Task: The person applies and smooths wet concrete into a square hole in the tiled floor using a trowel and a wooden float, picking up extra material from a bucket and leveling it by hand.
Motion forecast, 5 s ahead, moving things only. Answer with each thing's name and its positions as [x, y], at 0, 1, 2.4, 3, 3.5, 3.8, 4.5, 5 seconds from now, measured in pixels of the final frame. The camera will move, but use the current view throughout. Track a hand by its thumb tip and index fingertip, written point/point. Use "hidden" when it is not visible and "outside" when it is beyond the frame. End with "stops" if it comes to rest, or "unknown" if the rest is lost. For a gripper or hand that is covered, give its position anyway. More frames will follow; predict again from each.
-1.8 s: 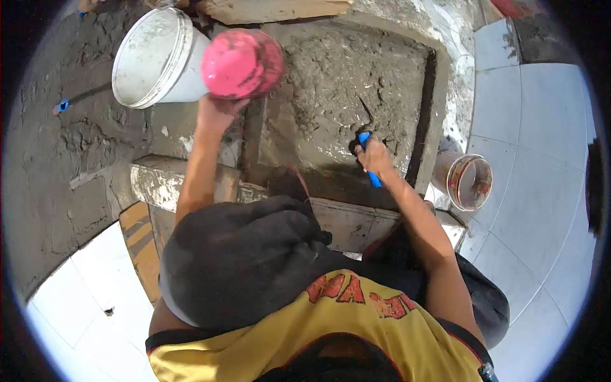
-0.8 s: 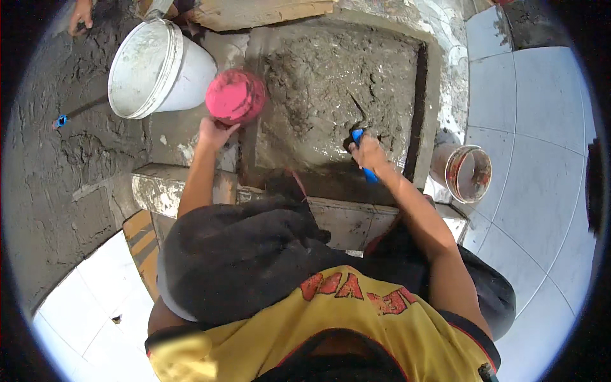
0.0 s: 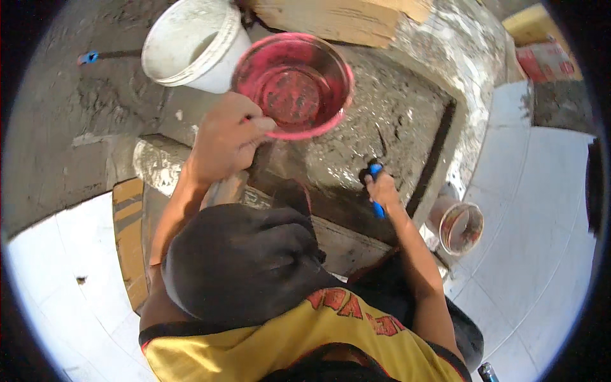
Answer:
pink plastic scoop: [292, 87] hidden [205, 41] stops
trowel with blue handle: [375, 168] [406, 158] [427, 170] [410, 168] [434, 126] [419, 127] [407, 128] [393, 109]
left hand: [254, 133]/[265, 125] [271, 84]/[262, 86] [360, 127]/[355, 123] outside [303, 219]/[307, 214] [311, 205]/[318, 197] [301, 203]/[304, 196] [301, 199]/[303, 194]
right hand: [367, 178]/[375, 180] [399, 166]/[407, 174] [420, 172]/[426, 186] [404, 171]/[409, 181] [432, 132]/[437, 133] [418, 136]/[419, 132] [410, 118]/[404, 125] [388, 103]/[381, 113]

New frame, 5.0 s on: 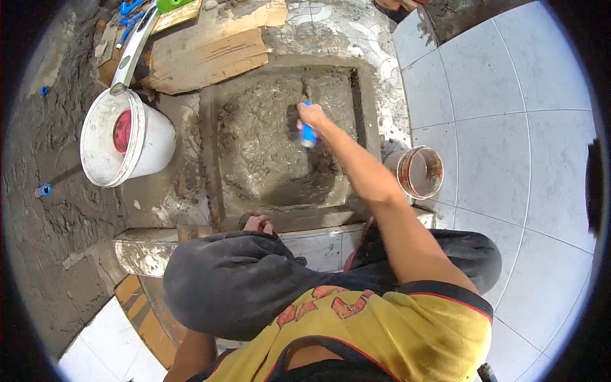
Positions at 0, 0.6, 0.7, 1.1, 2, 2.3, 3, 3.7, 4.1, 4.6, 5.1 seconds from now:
trowel with blue handle: [307, 107] [307, 99] [311, 102] [299, 101] [295, 74] [338, 109] [322, 74] [355, 129] [334, 98] [330, 104] [333, 142]
left hand: [268, 223]/[267, 218] [273, 223]/[270, 217] [276, 220]/[273, 214] [276, 221]/[272, 214] [273, 229]/[269, 219] [277, 223]/[271, 214] [276, 220]/[270, 211] [289, 222]/[285, 215] [269, 220]/[267, 214] [274, 225]/[271, 215] [282, 225]/[277, 213]
right hand: [300, 104]/[299, 116] [301, 95]/[298, 103] [304, 100]/[300, 109] [290, 98]/[288, 107] [299, 84]/[307, 78] [338, 117]/[345, 111] [318, 84]/[334, 88] [354, 139]/[362, 131] [331, 107]/[342, 103] [331, 116]/[343, 112] [328, 147]/[335, 160]

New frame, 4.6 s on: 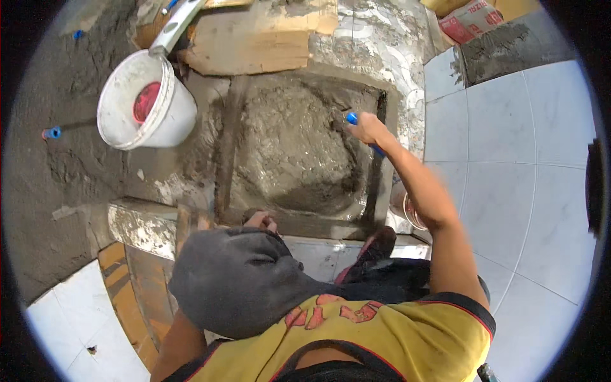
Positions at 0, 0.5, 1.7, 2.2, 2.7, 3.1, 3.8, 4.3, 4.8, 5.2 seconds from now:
trowel with blue handle: [350, 117] [346, 155] [348, 153] [344, 142] [330, 152] [337, 153] [338, 136] [361, 148] [365, 188] [341, 191]
left hand: [274, 225]/[272, 214] [281, 227]/[278, 213] [280, 230]/[281, 225] [281, 232]/[286, 219] [278, 232]/[277, 222] [284, 229]/[284, 218] [282, 228]/[283, 216] [277, 234]/[277, 222] stops
right hand: [349, 130]/[361, 128] [340, 159]/[344, 172] [345, 161]/[357, 162] [338, 150]/[350, 162] [323, 152]/[329, 173] [332, 156]/[344, 167] [332, 145]/[343, 149] [353, 149]/[362, 159] [354, 193]/[366, 199] [332, 186]/[324, 202]

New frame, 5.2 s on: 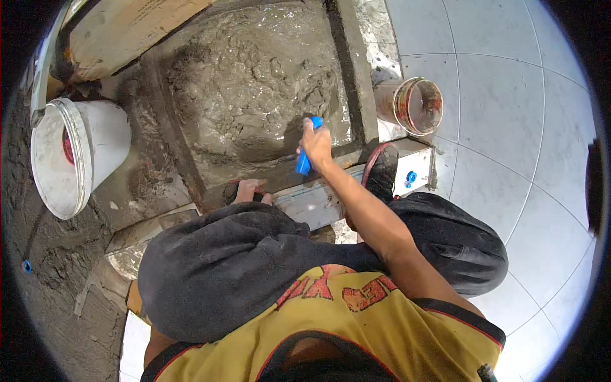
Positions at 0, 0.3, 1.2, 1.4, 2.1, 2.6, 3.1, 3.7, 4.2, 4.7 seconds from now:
trowel with blue handle: [316, 121] [285, 101] [337, 97] [320, 70] [322, 70] [308, 52] [300, 58] [328, 95] [325, 102] [316, 105]
right hand: [304, 119]/[302, 140] [284, 108]/[298, 111] [333, 96]/[336, 114] [316, 79]/[334, 75] [315, 76]/[329, 75] [304, 63]/[327, 69] [296, 66]/[311, 77] [325, 102]/[335, 114] [316, 96]/[331, 115] [310, 103]/[320, 127]

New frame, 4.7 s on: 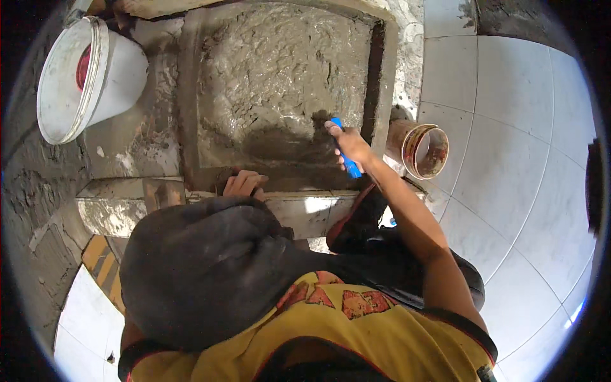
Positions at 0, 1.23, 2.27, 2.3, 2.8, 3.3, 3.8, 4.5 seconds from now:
trowel with blue handle: [335, 122] [335, 111] [339, 86] [337, 74] [333, 81] [360, 88] [337, 100] [322, 78]
right hand: [330, 118]/[332, 144] [328, 97]/[333, 123] [332, 91]/[344, 103] [332, 78]/[347, 90] [328, 85]/[347, 93] [354, 99]/[367, 100] [344, 115]/[356, 110] [319, 91]/[331, 93]

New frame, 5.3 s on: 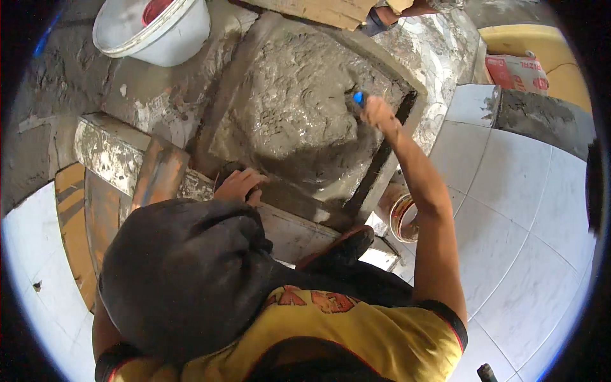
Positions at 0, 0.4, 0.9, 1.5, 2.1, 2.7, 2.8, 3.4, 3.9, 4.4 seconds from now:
trowel with blue handle: [358, 96] [392, 118] [365, 117] [396, 135] [370, 122] [396, 139] [392, 113] [397, 113] [385, 104] [353, 58]
right hand: [362, 111]/[367, 105] [399, 131]/[403, 120] [362, 131]/[373, 127] [383, 140]/[391, 146] [371, 136]/[378, 131] [390, 140]/[389, 144] [385, 115]/[393, 135] [389, 112]/[402, 124] [379, 107]/[384, 117] [344, 59]/[360, 78]

